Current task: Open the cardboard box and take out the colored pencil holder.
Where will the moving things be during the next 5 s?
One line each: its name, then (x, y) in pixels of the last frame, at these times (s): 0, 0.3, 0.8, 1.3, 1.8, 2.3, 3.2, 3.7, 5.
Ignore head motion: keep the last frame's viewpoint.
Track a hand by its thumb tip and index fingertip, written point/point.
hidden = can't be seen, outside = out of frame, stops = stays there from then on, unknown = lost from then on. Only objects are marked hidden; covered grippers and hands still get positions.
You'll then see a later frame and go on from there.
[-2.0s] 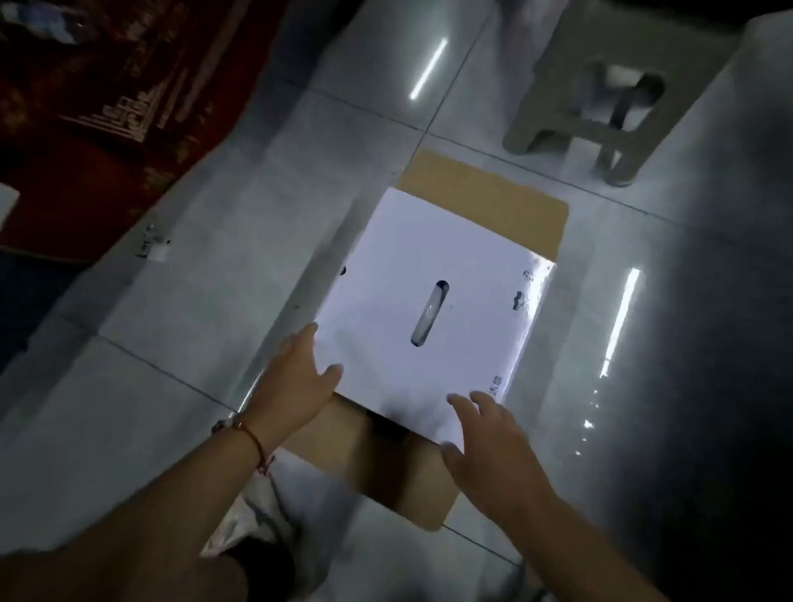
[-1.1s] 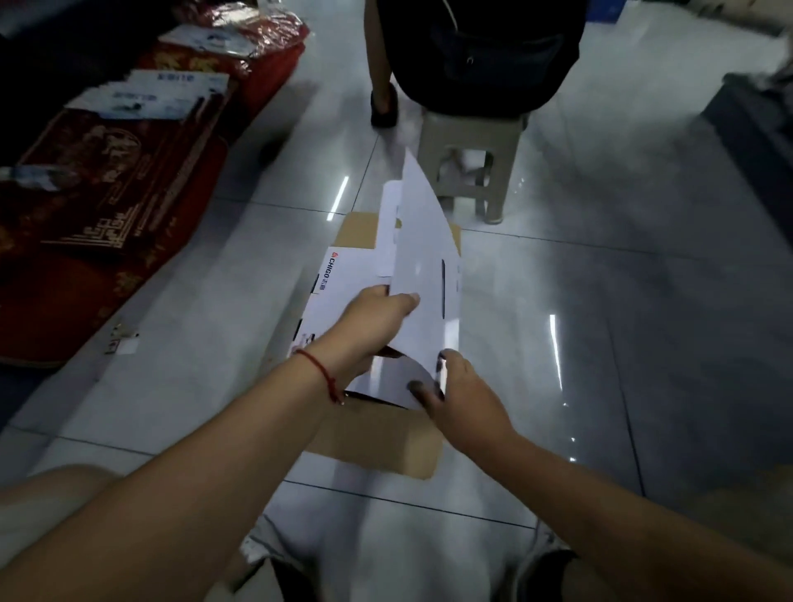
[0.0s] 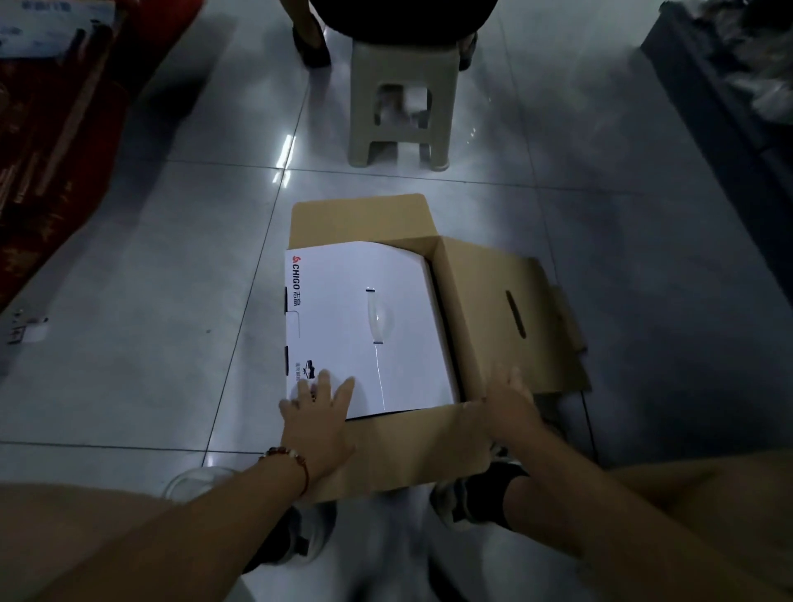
cardboard box with white lid: (378, 329) (377, 334) (375, 334) (380, 330) (372, 330) (377, 333) (406, 326) stops
wide yellow colored pencil tube: hidden hidden hidden hidden (367, 342) (367, 342) (367, 342) (393, 312) (249, 213)
medium yellow colored pencil tube: hidden hidden hidden hidden (394, 368) (394, 368) (394, 368) (416, 338) (420, 228)
left hand: (355, 440)/(347, 375) (362, 433)/(348, 361) (354, 422)/(349, 365) (306, 410)/(317, 348) (235, 401)/(246, 431) (293, 401)/(285, 390) (383, 355)/(379, 341) (410, 325)/(393, 335) (253, 197)/(293, 239)
right hand: (464, 399)/(499, 358) (460, 402)/(486, 379) (472, 386)/(484, 381) (473, 388)/(478, 386) (471, 393)/(477, 391) (474, 392)/(476, 387) (408, 358)/(412, 326) (407, 342)/(421, 318) (387, 209)/(383, 226)

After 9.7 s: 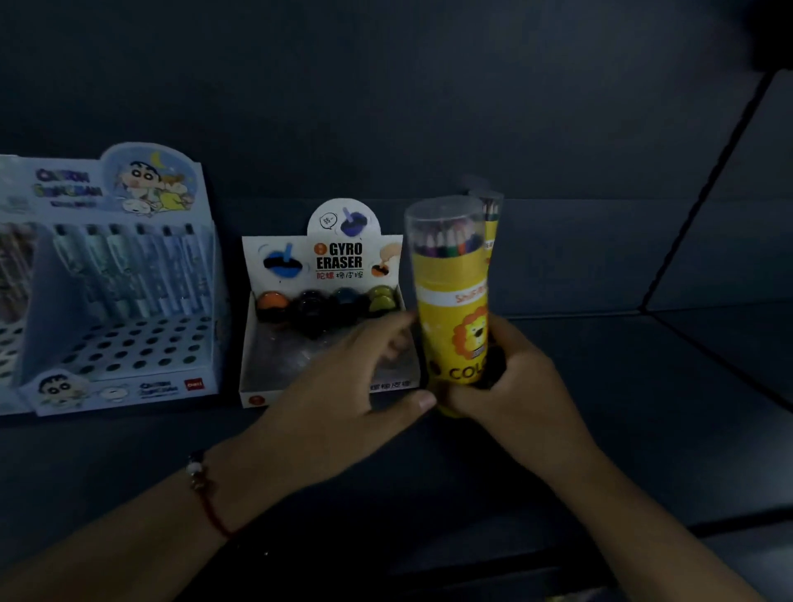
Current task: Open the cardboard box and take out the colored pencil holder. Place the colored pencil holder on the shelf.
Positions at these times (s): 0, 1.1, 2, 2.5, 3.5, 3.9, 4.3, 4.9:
wide yellow colored pencil tube: (452, 307) (494, 291) stops
left hand: (445, 394)/(437, 322) outside unknown
right hand: (435, 396)/(440, 333) outside unknown

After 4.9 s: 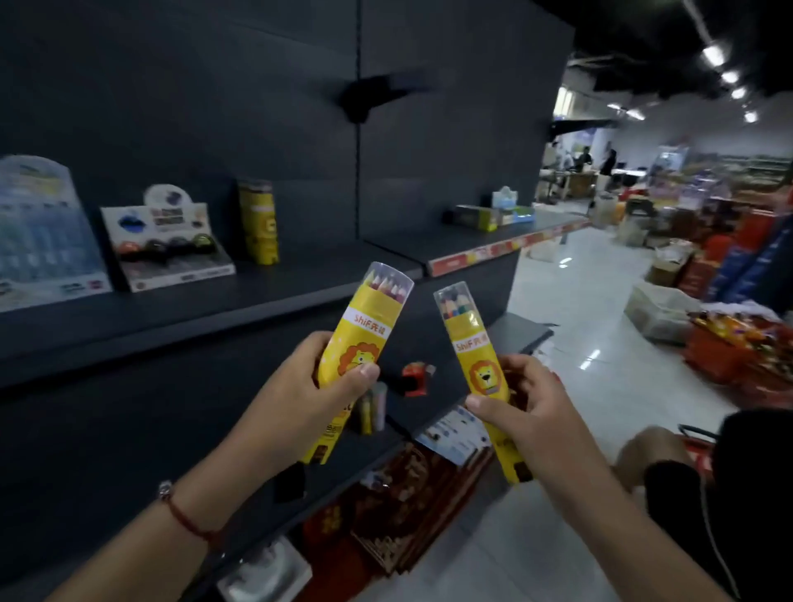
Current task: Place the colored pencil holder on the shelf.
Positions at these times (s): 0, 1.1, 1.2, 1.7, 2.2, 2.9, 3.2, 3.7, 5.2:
slim yellow colored pencil tube: (482, 380) (283, 233) (280, 230) (274, 231) stops
wide yellow colored pencil tube: (356, 360) (188, 224) (196, 222) (229, 234) (253, 223) (285, 229) stops
left hand: (375, 365)/(365, 354) (197, 210)/(199, 220) (206, 208)/(207, 217) (241, 227)/(239, 230) (259, 225)/(261, 222) (276, 287)/(273, 287) (276, 292)/(273, 293) (291, 361)/(297, 368) outside
right hand: (464, 397)/(483, 369) (274, 238)/(279, 227) (272, 235)/(277, 223) (266, 259)/(271, 250) (245, 255)/(260, 221) (275, 253)/(283, 226) (276, 254)/(287, 231) (324, 376)/(321, 374) outside

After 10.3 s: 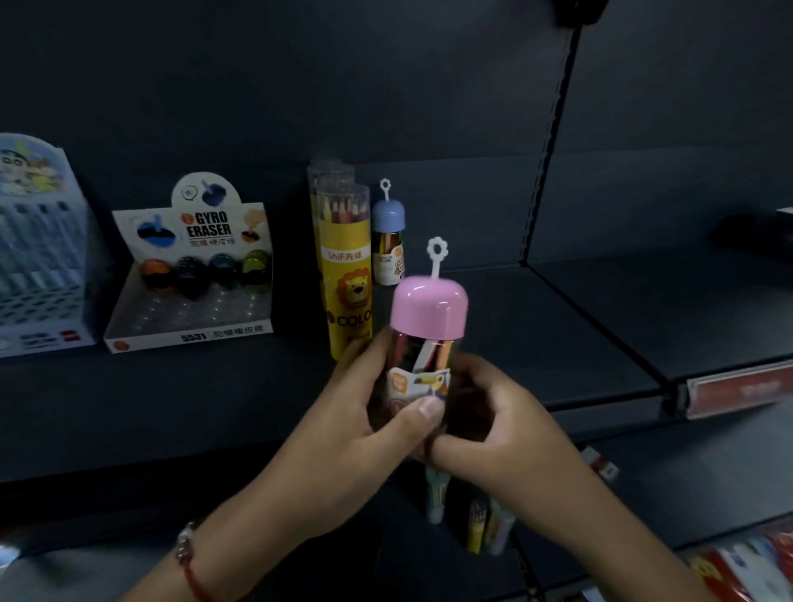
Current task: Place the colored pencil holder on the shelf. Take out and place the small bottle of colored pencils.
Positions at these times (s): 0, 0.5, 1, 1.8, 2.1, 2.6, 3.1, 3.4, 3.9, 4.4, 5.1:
small pink-capped pencil bottle: (421, 362) (420, 277) (402, 260) hidden hidden hidden hidden hidden hidden hidden hidden
left hand: (439, 404)/(442, 331) (372, 415)/(378, 404) (366, 421)/(368, 416) outside unknown
right hand: (413, 445)/(414, 368) (407, 324)/(414, 282) (401, 310)/(405, 269) outside unknown

